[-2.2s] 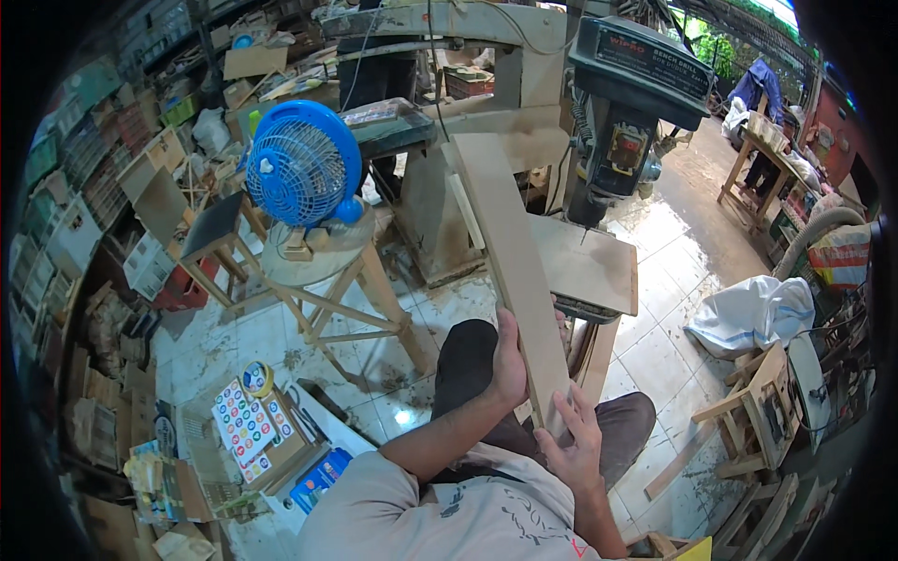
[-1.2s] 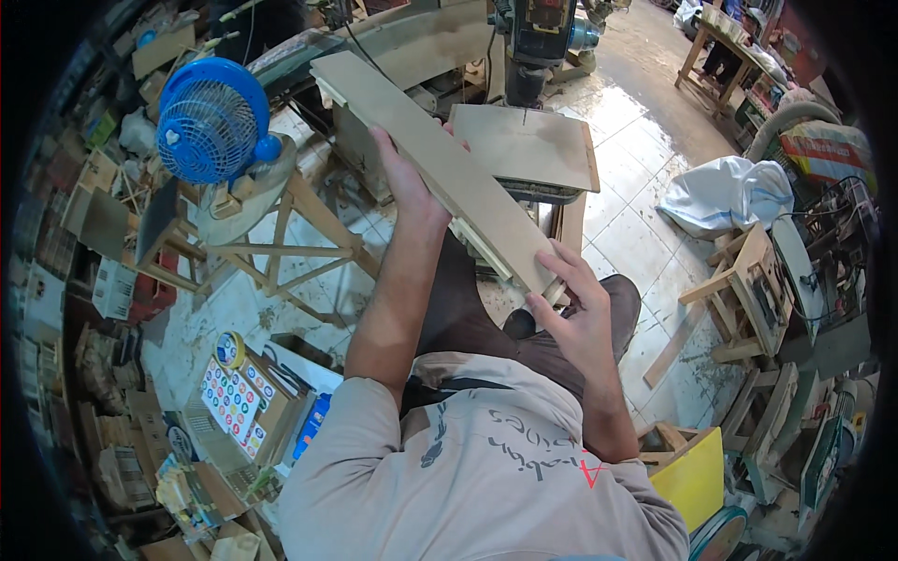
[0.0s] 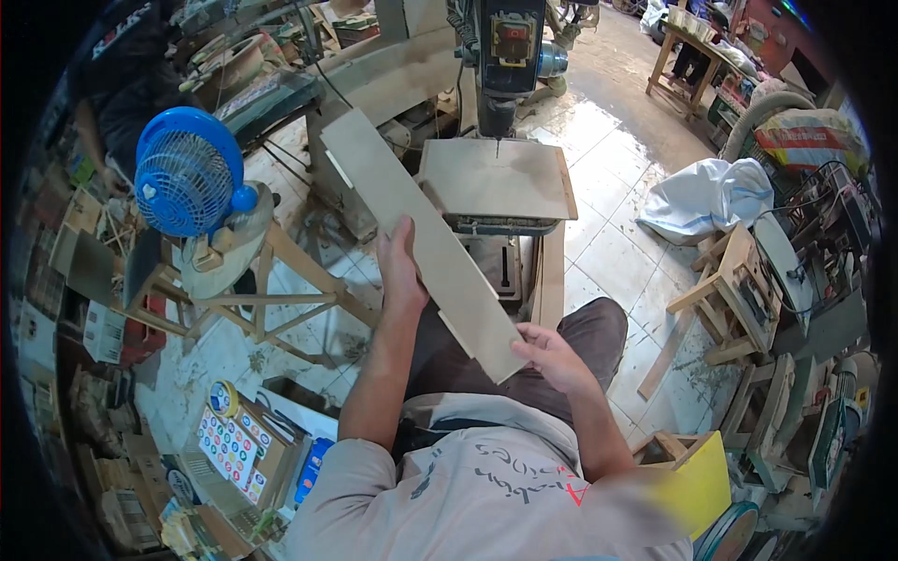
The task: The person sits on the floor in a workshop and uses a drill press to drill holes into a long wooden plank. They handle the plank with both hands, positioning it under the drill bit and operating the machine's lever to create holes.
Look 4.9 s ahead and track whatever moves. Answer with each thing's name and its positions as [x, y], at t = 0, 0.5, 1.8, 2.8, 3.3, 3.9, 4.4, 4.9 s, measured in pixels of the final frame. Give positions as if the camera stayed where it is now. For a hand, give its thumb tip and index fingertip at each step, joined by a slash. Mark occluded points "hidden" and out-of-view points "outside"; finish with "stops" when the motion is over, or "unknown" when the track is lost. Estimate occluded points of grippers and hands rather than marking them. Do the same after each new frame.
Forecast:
plain long wooden plank: [427, 241] [484, 189] [572, 246] hidden hidden [489, 241] [511, 262] [515, 269]
wooden jig board with edge strips: [415, 252] [455, 188] [549, 241] [507, 225] [476, 239] [470, 239] [487, 258] [492, 261]
left hand: [407, 216]/[411, 201] [467, 255]/[467, 228] [538, 300]/[540, 264] [505, 271]/[500, 233] [464, 236]/[475, 223] [498, 258]/[465, 218] [504, 253]/[485, 218] [514, 255]/[488, 219]
right hand: [511, 347]/[500, 333] [541, 299]/[535, 261] [562, 228]/[651, 189] [525, 258]/[577, 199] [503, 314]/[509, 271] [505, 320]/[510, 283] [519, 317]/[522, 284] [519, 321]/[523, 289]

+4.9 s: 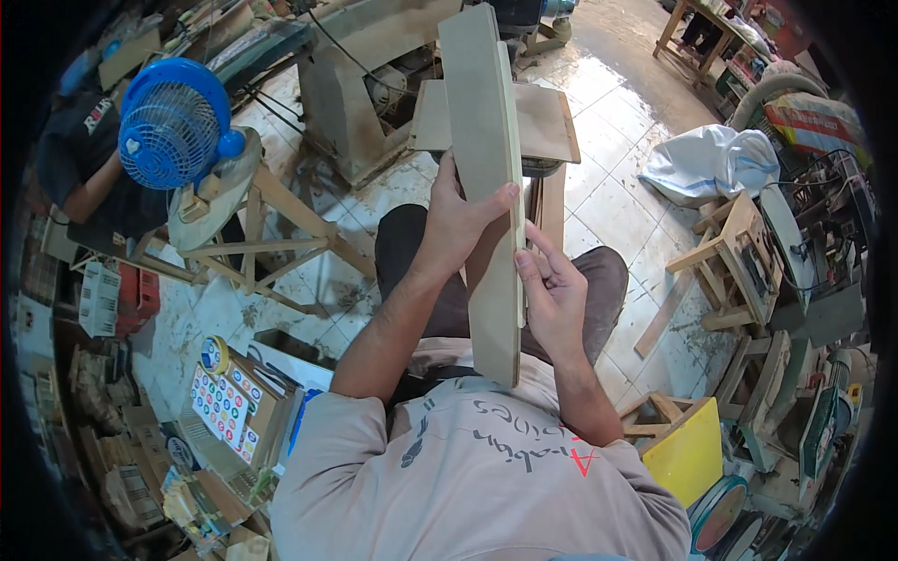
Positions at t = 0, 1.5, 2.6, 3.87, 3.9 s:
plain long wooden plank: [515, 203] [504, 183] [626, 212] [486, 221] [486, 219]
wooden jig board with edge strips: [490, 194] [484, 187] [448, 161] [398, 110] [398, 109]
left hand: [514, 187]/[486, 151] [438, 135]/[505, 133] [383, 127]/[459, 101] [366, 130]/[447, 96] [366, 130]/[447, 96]
right hand: [518, 258]/[523, 225] [502, 264]/[525, 212] [604, 292]/[603, 231] [517, 324]/[529, 266] [517, 324]/[529, 266]

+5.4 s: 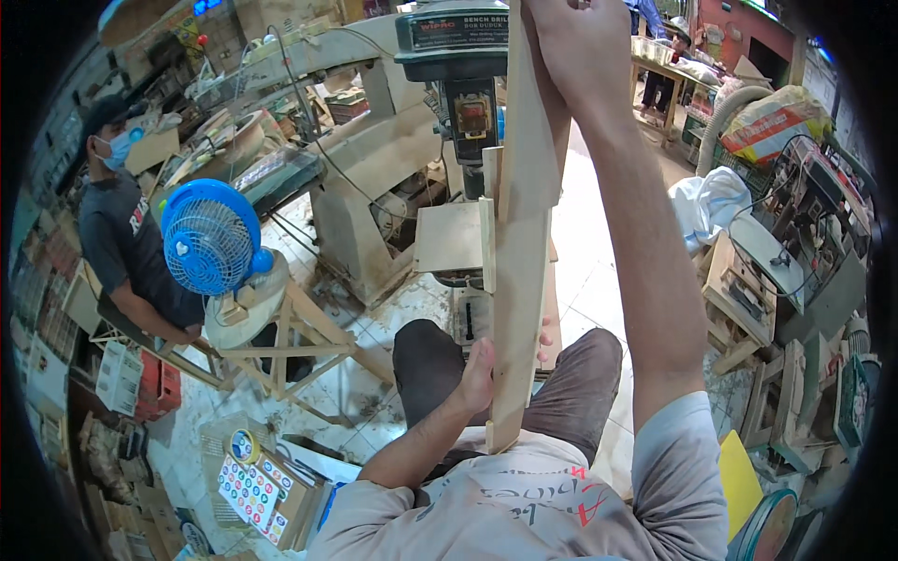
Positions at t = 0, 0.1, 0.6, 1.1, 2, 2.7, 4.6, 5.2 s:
plain long wooden plank: [530, 126] [532, 118] [528, 144] [533, 143] [538, 170] [539, 190] [566, 221] [536, 248]
left hand: [473, 340]/[539, 317] [476, 341]/[542, 318] [478, 337]/[538, 317] [486, 329]/[540, 312] [496, 331]/[538, 311] [493, 328]/[540, 313] [509, 338]/[554, 323] [480, 314]/[531, 312]
right hand: outside outside outside outside [509, 16]/outside [514, 40]/[548, 14] unknown

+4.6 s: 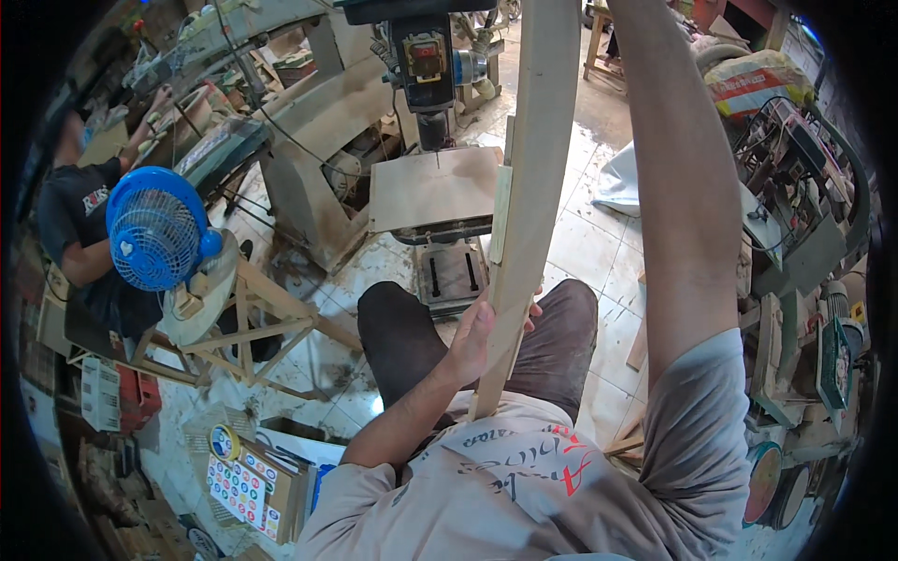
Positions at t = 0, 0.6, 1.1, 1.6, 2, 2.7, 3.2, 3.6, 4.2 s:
plain long wooden plank: [536, 168] [504, 200] [495, 206] [483, 218] [479, 240] [484, 267] [395, 290] [407, 278] hidden
wooden jig board with edge strips: [500, 245] [470, 248] [473, 246] [463, 238] [464, 244] [462, 272] [383, 300] [393, 290] [393, 275]
left hand: [480, 302]/[528, 281] [445, 275]/[500, 268] [453, 267]/[517, 263] [452, 260]/[507, 257] [451, 247]/[502, 251] [458, 247]/[493, 245] [324, 256]/[359, 224] [359, 250]/[372, 234] [407, 263]/[376, 237]

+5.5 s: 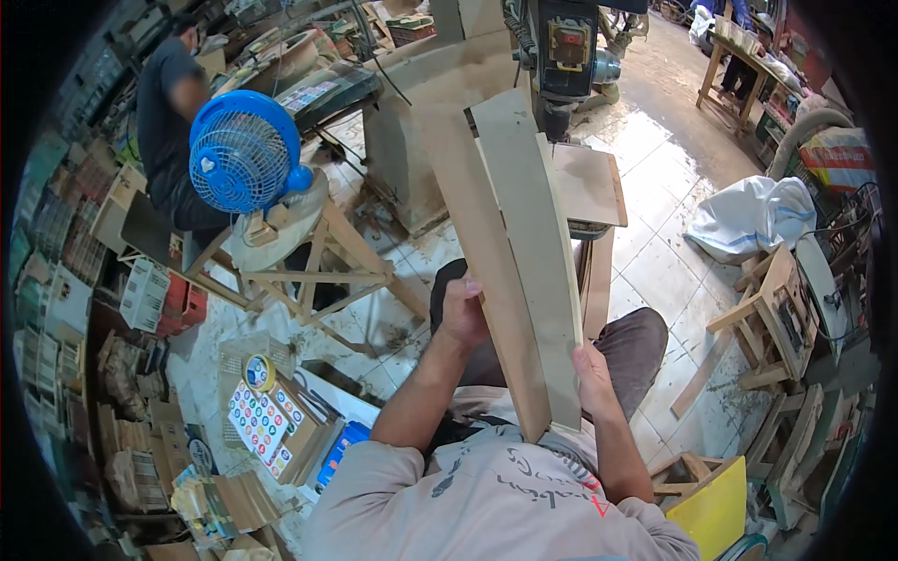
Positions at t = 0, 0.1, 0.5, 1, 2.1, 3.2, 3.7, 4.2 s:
plain long wooden plank: [488, 259] [491, 263] [486, 260] [501, 212] [495, 297] [487, 315] [476, 320] [474, 324]
wooden jig board with edge strips: [539, 245] [542, 249] [561, 247] [555, 267] [489, 328] [478, 351] stops
left hand: [471, 285]/[509, 253] [472, 276]/[509, 255] [472, 242]/[488, 231] [450, 163]/[463, 160] [431, 280]/[482, 249] [384, 294]/[469, 240] [413, 303]/[416, 281] [450, 308]/[419, 279]
right hand: [574, 347]/[555, 326] [577, 348]/[557, 327] [595, 338]/[567, 328] [580, 350]/[548, 343] [545, 389]/[553, 342] [549, 407]/[563, 363] [543, 396]/[549, 370] [542, 397]/[545, 382]

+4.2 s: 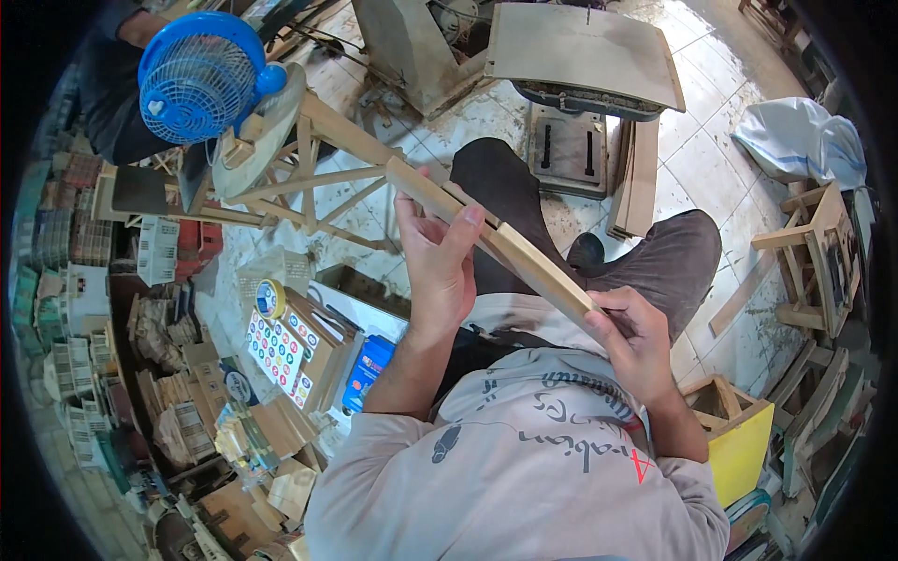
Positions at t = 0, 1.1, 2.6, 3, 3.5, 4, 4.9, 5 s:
plain long wooden plank: [500, 224] [508, 211] [599, 170] [487, 152] [487, 151] [562, 225] [524, 190] [523, 190]
wooden jig board with edge strips: [505, 252] [504, 238] [577, 198] [472, 181] [461, 170] [445, 142] [429, 138] [428, 139]
left hand: [464, 206]/[423, 169] [466, 179]/[425, 146] [607, 263]/[601, 183] [440, 164]/[486, 96] [379, 125]/[458, 76] [341, 105]/[422, 55] [360, 121]/[448, 59] [362, 122]/[449, 59]
right hand: [586, 319]/[590, 299] [595, 310]/[601, 299] [704, 236]/[691, 218] [600, 329]/[590, 297] [607, 344]/[627, 276] [632, 375]/[650, 325] [608, 363]/[627, 313] [606, 363]/[625, 313]

